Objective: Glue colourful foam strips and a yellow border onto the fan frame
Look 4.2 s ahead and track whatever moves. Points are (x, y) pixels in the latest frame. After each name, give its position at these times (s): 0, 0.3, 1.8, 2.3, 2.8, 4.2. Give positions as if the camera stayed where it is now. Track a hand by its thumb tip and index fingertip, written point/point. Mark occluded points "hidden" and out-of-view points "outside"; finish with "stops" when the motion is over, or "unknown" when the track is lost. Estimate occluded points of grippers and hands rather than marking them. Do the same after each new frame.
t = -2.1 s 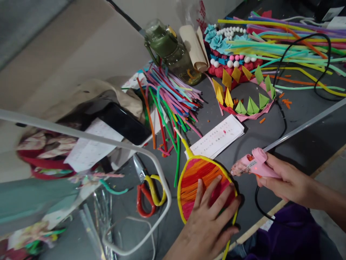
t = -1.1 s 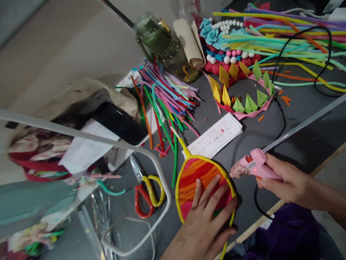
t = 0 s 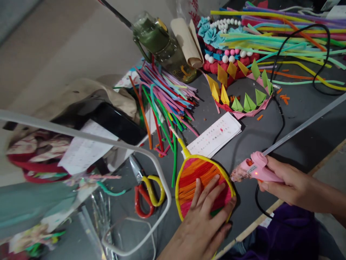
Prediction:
pink hot glue gun: (256, 168) (257, 169) (261, 173) (275, 159) (283, 140) (283, 143)
left hand: (220, 220)/(235, 203) (221, 219)/(236, 203) (222, 220)/(235, 203) (222, 220)/(238, 201) (226, 220)/(240, 201) (228, 221)/(242, 202)
right hand: (262, 184)/(251, 170) (263, 185)/(252, 170) (268, 190)/(256, 175) (277, 177)/(273, 172) (292, 155)/(293, 145) (238, 180)/(227, 178)

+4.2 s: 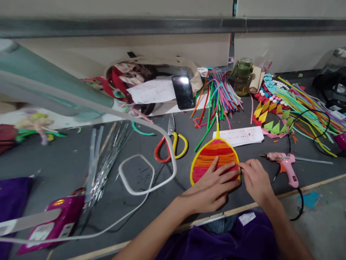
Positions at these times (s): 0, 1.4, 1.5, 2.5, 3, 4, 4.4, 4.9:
left hand: (225, 194)/(242, 185) (227, 195)/(241, 186) (227, 195)/(241, 186) (227, 195)/(241, 186) (227, 195)/(242, 185) (229, 194)/(239, 185) (229, 192)/(237, 188) (230, 192)/(237, 189)
right hand: (246, 169)/(237, 166) (242, 158)/(241, 162) (242, 158)/(241, 162) (241, 157)/(238, 159) (240, 157)/(238, 159) (241, 163)/(236, 160) (241, 164)/(235, 160) (242, 166)/(235, 160)

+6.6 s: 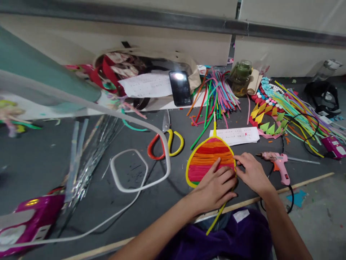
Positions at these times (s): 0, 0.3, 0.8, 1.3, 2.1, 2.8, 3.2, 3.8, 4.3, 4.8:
left hand: (237, 195)/(238, 183) (233, 192)/(239, 183) stops
right hand: (240, 167)/(232, 160) (239, 167)/(232, 160) (239, 167)/(233, 164) (240, 167)/(234, 163) (239, 166)/(233, 163) (238, 163)/(232, 160) (238, 163)/(232, 158) (238, 162)/(230, 156) (238, 161)/(228, 151) (238, 160)/(227, 150)

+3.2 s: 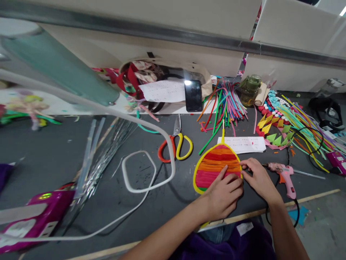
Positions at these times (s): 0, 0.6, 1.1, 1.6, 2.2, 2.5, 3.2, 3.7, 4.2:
right hand: (245, 172)/(239, 166) (245, 171)/(237, 164) (244, 169)/(235, 158) (244, 169)/(234, 158) (244, 168)/(234, 158) (243, 163)/(234, 156) (242, 162)/(234, 157) (237, 152)/(230, 150) (236, 151)/(231, 150)

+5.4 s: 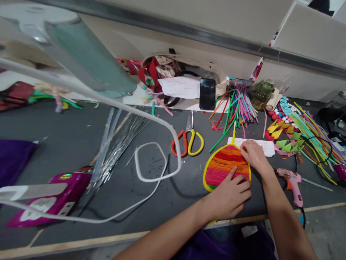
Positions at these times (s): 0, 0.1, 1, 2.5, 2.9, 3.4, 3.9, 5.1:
striped fan with yellow border: (227, 169) (227, 169) (227, 169) (233, 172) (232, 172) (231, 172) (231, 178) (234, 178)
left hand: (245, 204)/(249, 197) (245, 204)/(249, 197) (245, 202)/(250, 197) (226, 198)/(232, 197) (226, 196)/(229, 197) (217, 194)/(218, 194) (229, 209)/(227, 211) (234, 203)/(233, 205)
right hand: (242, 148)/(241, 151) (242, 147)/(241, 151) (243, 151)/(240, 152) (249, 195)/(247, 198) (244, 196)/(243, 199) (241, 196)/(240, 201) (249, 195)/(249, 198) (274, 209)/(267, 206)

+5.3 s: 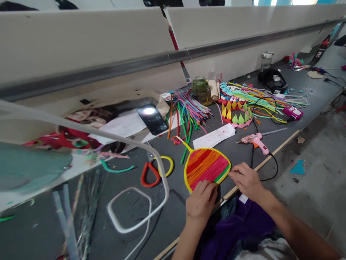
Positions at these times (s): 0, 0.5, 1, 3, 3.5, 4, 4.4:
pink hot glue gun: (256, 139) (256, 139) (256, 140) hidden hidden (250, 189) (253, 168)
right hand: (233, 176)/(228, 176) (234, 172)/(228, 168) (258, 146)/(260, 143) unknown

